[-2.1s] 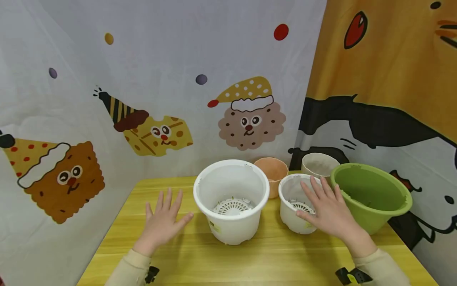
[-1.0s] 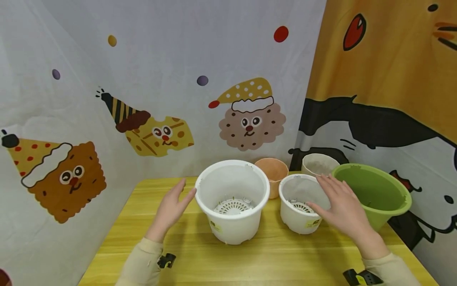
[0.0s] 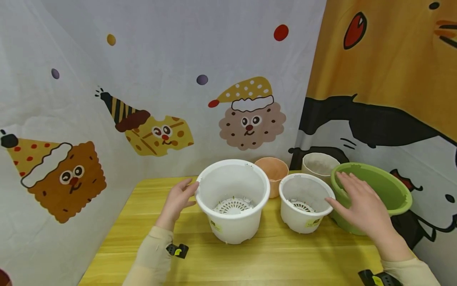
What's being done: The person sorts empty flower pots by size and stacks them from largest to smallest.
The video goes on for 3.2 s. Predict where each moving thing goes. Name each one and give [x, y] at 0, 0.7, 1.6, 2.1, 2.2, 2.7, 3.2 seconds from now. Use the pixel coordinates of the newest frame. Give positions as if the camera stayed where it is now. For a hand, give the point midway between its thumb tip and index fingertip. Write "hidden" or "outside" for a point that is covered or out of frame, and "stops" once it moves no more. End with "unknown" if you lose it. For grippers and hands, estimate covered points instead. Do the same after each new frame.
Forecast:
right hand: [334, 187] [354, 184] [372, 182] [382, 180] [385, 180] [400, 182] [407, 186]

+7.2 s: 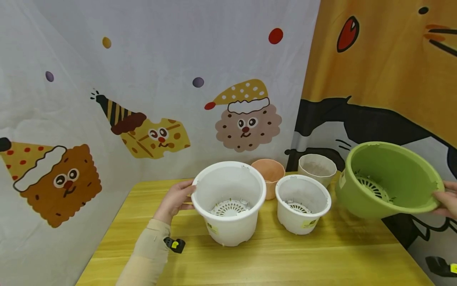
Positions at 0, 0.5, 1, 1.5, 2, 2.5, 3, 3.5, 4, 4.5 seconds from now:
green plastic flower pot: [386, 180] [379, 167] [370, 156] [351, 146] [331, 138] [309, 136] [289, 134] [269, 138] [256, 148] [247, 159]
right hand: [442, 184] [434, 172] [427, 161] [403, 148] [376, 139] [349, 134] [328, 132] [307, 133] [292, 140] [279, 149]

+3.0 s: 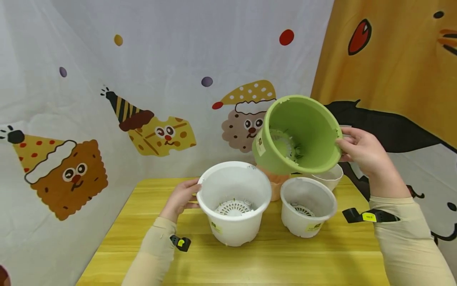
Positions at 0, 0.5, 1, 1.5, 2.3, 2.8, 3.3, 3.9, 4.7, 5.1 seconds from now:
green plastic flower pot: [297, 136] [277, 140] [264, 149] [254, 160] [242, 176] [238, 182] [235, 185] stops
right hand: [337, 135] [316, 135] [300, 142] [287, 151] [272, 163] [266, 167] [262, 170] stops

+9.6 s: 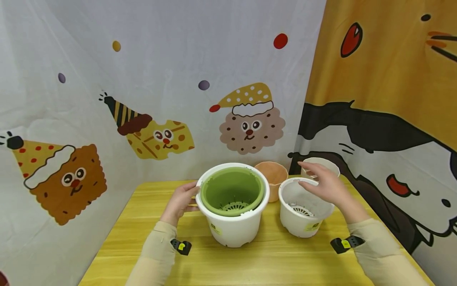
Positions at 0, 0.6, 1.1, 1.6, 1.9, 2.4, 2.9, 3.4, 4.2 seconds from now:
right hand: [301, 174] [317, 175] [324, 179] [329, 185] [331, 189] [329, 192] [330, 194] [329, 197] [330, 198]

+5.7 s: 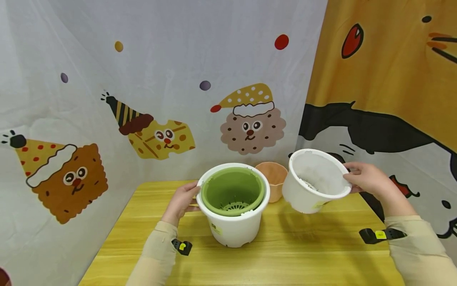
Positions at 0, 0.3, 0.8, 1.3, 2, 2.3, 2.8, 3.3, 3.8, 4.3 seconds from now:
medium white plastic flower pot: [317, 181] [315, 175] [313, 165] [307, 158] [295, 151] [292, 149] [283, 149] [267, 152] [254, 161] [245, 170]
right hand: [344, 173] [343, 167] [341, 157] [336, 149] [326, 143] [323, 141] [312, 140] [295, 141] [280, 148] [270, 154]

